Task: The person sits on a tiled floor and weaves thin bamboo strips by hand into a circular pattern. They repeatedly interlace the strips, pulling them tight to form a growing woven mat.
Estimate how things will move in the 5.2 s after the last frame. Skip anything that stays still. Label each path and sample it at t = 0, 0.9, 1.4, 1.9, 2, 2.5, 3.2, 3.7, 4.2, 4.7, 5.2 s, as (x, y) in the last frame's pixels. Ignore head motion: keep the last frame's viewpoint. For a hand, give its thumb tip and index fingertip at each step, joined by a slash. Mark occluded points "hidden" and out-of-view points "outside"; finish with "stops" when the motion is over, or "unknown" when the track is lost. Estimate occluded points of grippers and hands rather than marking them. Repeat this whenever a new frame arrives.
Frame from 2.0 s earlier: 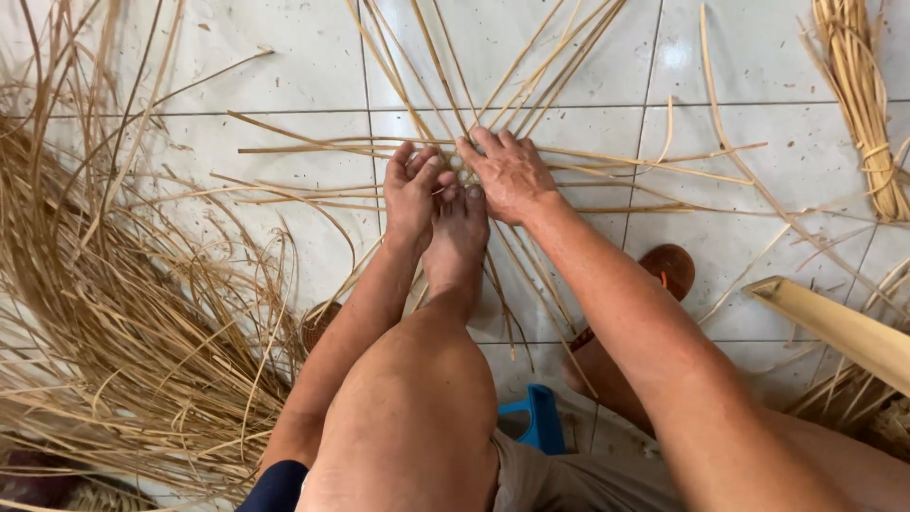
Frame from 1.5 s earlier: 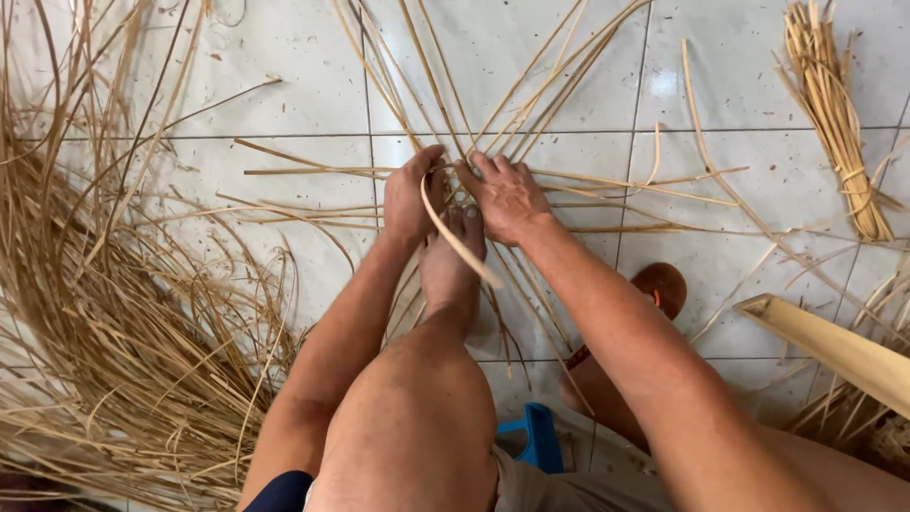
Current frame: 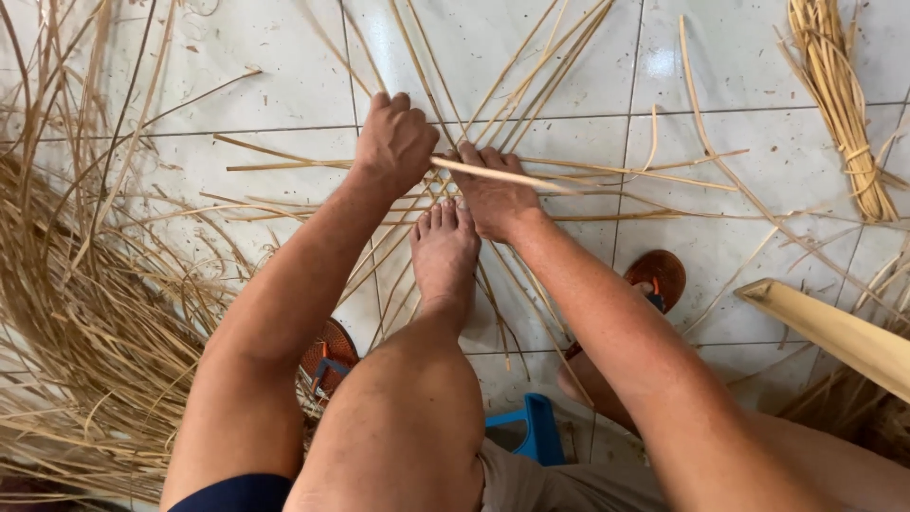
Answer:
left hand: (422, 152)/(419, 149) (438, 154)/(448, 161) (431, 142)/(428, 138) (464, 124)/(461, 122) (461, 120)/(454, 127) (477, 126)/(489, 124) (456, 125)/(452, 112) (423, 152)/(420, 156) (514, 166)/(507, 172) (442, 182)/(447, 158) (434, 176)/(450, 153)
right hand: (467, 205)/(448, 156) (456, 199)/(454, 173) (455, 196)/(449, 152) (447, 198)/(452, 161) (446, 198)/(452, 163) (447, 199)/(448, 167) (445, 201)/(448, 153) (447, 201)/(447, 156) (473, 206)/(460, 174) (477, 207)/(460, 155) (469, 202)/(458, 164)

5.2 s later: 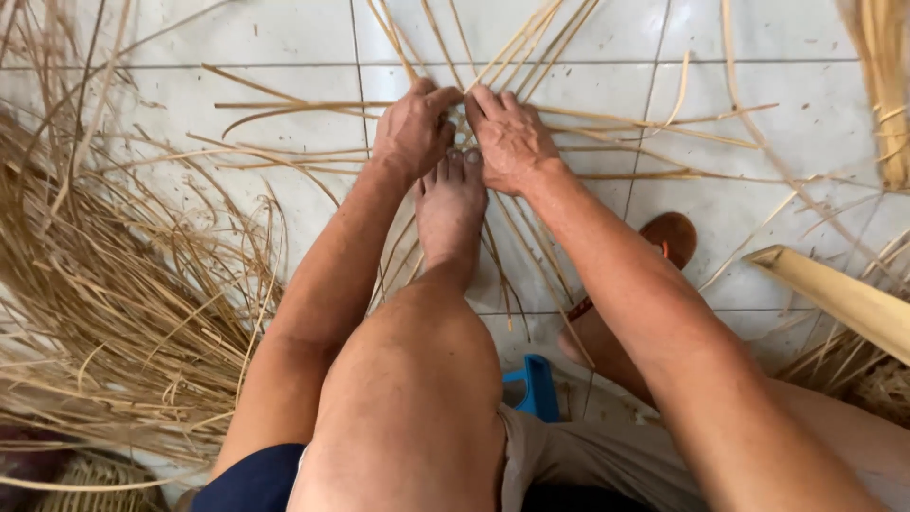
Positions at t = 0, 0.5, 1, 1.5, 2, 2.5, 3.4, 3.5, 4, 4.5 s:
woven bamboo lattice mat: (458, 134) (463, 125) (464, 122) (459, 120) (485, 53) outside (455, 90) (450, 100) (435, 113) (461, 130)
left hand: (441, 123)/(459, 97) (433, 122)/(450, 96) (432, 138)/(446, 108) (420, 222)/(418, 199) (395, 148)/(392, 111) (534, 168)/(436, 44) (385, 251)/(384, 201) (375, 261)/(379, 216) (491, 203)/(489, 165) (455, 198)/(453, 163)
right hand: (478, 153)/(467, 109) (508, 131)/(478, 91) (516, 139)/(487, 98) (574, 184)/(594, 144) (623, 72)/(636, 77) outside (523, 232)/(539, 165) (515, 238)/(530, 173) (523, 219)/(527, 178) (546, 236)/(547, 194)

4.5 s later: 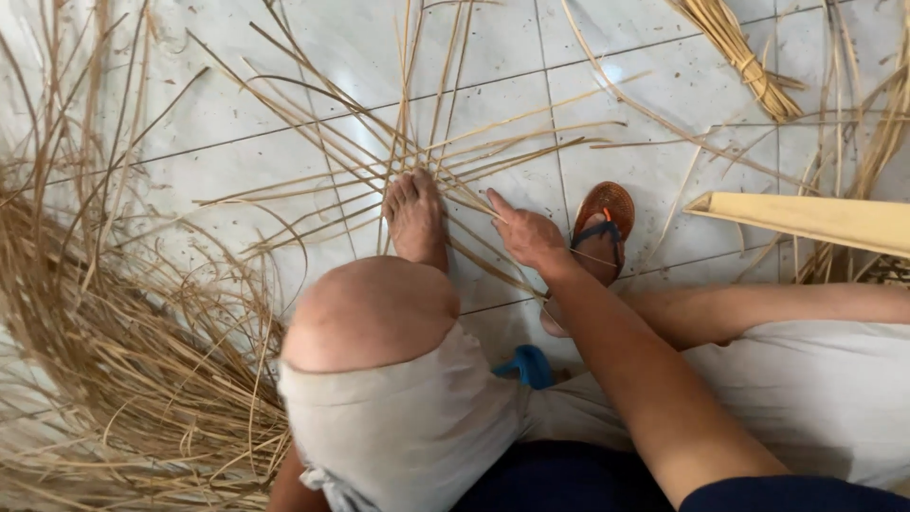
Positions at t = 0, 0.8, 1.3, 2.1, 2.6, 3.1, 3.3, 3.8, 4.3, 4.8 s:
long thin bamboo strip: (654, 118) (654, 118) (674, 102) (558, 212) (489, 179) (438, 122) (416, 118) (446, 103) (419, 116) (379, 120)
right hand: (496, 221)/(489, 188) (659, 90)/(652, 95) (633, 97)/(638, 103) (425, 186)/(421, 179) (501, 160)/(494, 160) (490, 141)/(489, 148) (458, 135)/(459, 139) (482, 116)/(495, 115) (460, 126)/(461, 116) (431, 133)/(419, 126)

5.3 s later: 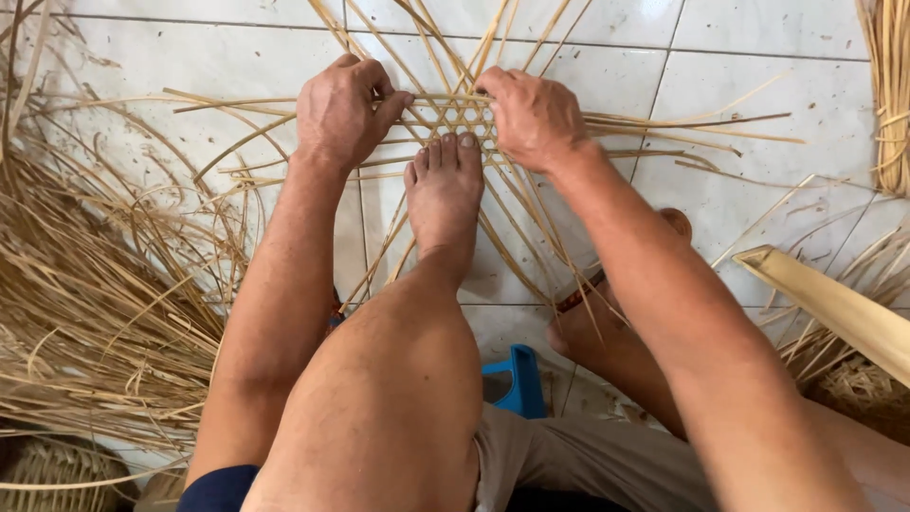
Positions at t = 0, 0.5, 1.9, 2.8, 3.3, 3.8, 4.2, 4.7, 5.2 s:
woven bamboo lattice mat: (455, 122) (460, 124) (458, 124) (450, 119) (451, 116) (461, 120) (470, 121) stops
long thin bamboo strip: (462, 97) (466, 103) (475, 99) (471, 96) (481, 102) (471, 100) (477, 100) (484, 101) (488, 96)
left hand: (411, 96)/(386, 98) (434, 109)/(430, 98) (461, 98)/(461, 99) (452, 99)/(451, 95) (441, 79)/(442, 78) (457, 99)/(449, 96) (459, 94)/(446, 97) (454, 98)/(450, 98) (453, 100)/(464, 93)
right hand: (498, 102)/(483, 94) (519, 113)/(480, 99) (464, 147)/(467, 101) (472, 156)/(465, 108) (481, 171)/(483, 113) (488, 160)/(480, 114) (507, 131)/(490, 90) (515, 110)/(513, 84) (515, 83)/(511, 69)

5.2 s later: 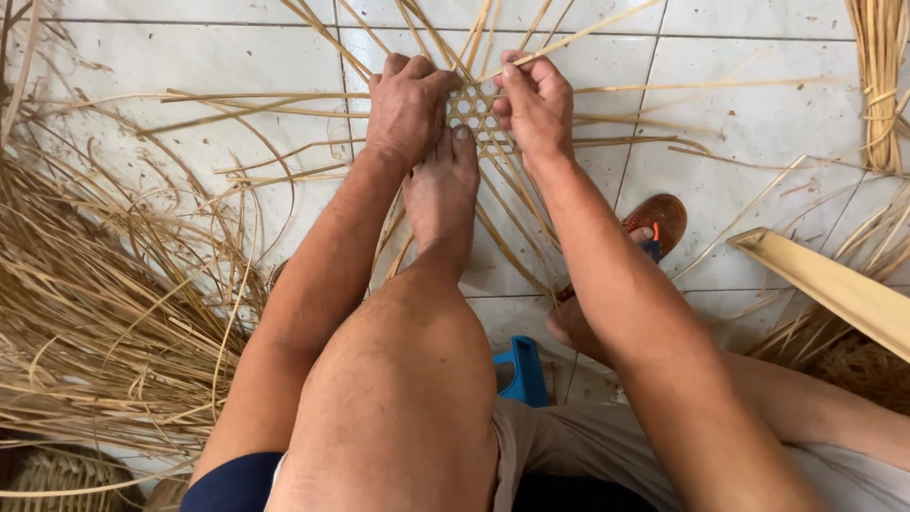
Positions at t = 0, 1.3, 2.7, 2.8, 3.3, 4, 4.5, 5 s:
right hand: (508, 70)/(503, 57) (491, 93)/(492, 94) (500, 79)/(484, 82) (497, 74)/(486, 82) (513, 80)/(491, 81) (498, 121)/(482, 76) (505, 123)/(484, 77) (489, 124)/(481, 75)

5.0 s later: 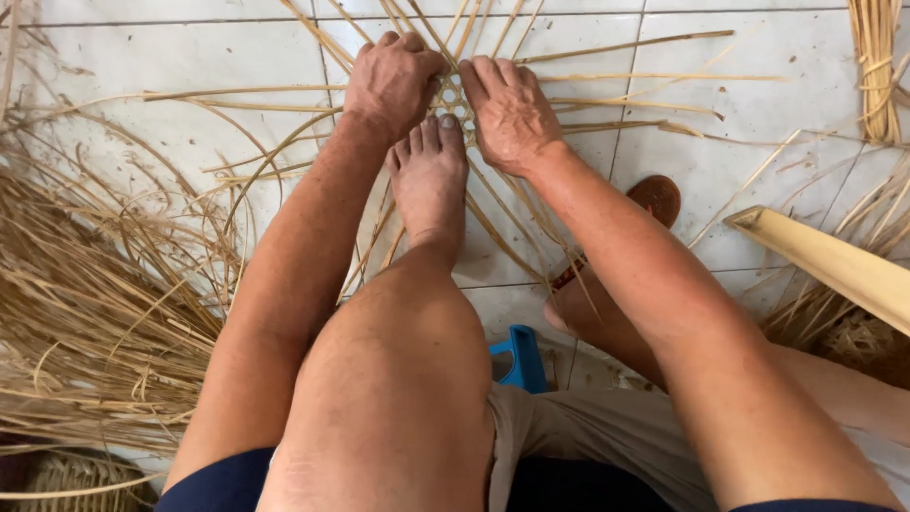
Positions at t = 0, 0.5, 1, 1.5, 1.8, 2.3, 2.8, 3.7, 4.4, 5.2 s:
woven bamboo lattice mat: (449, 98) (446, 96) (443, 99) (438, 102) (437, 103) (435, 103) (431, 104) (440, 100) (438, 101) (459, 103)
left hand: (441, 73)/(444, 71) (440, 73)/(444, 72) (439, 71)/(446, 69) (432, 73)/(435, 67) (435, 71)/(437, 66) (428, 74)/(434, 69) (455, 30)/(466, 43) (466, 46)/(477, 37) (453, 66)/(457, 11) (446, 67)/(443, 67)
right hand: (474, 114)/(463, 64) (460, 117)/(465, 71) (462, 122)/(455, 68) (455, 119)/(451, 64) (462, 124)/(450, 64) (459, 127)/(450, 67) (438, 125)/(453, 77) (444, 126)/(441, 96) (452, 121)/(446, 68) (495, 120)/(470, 62)

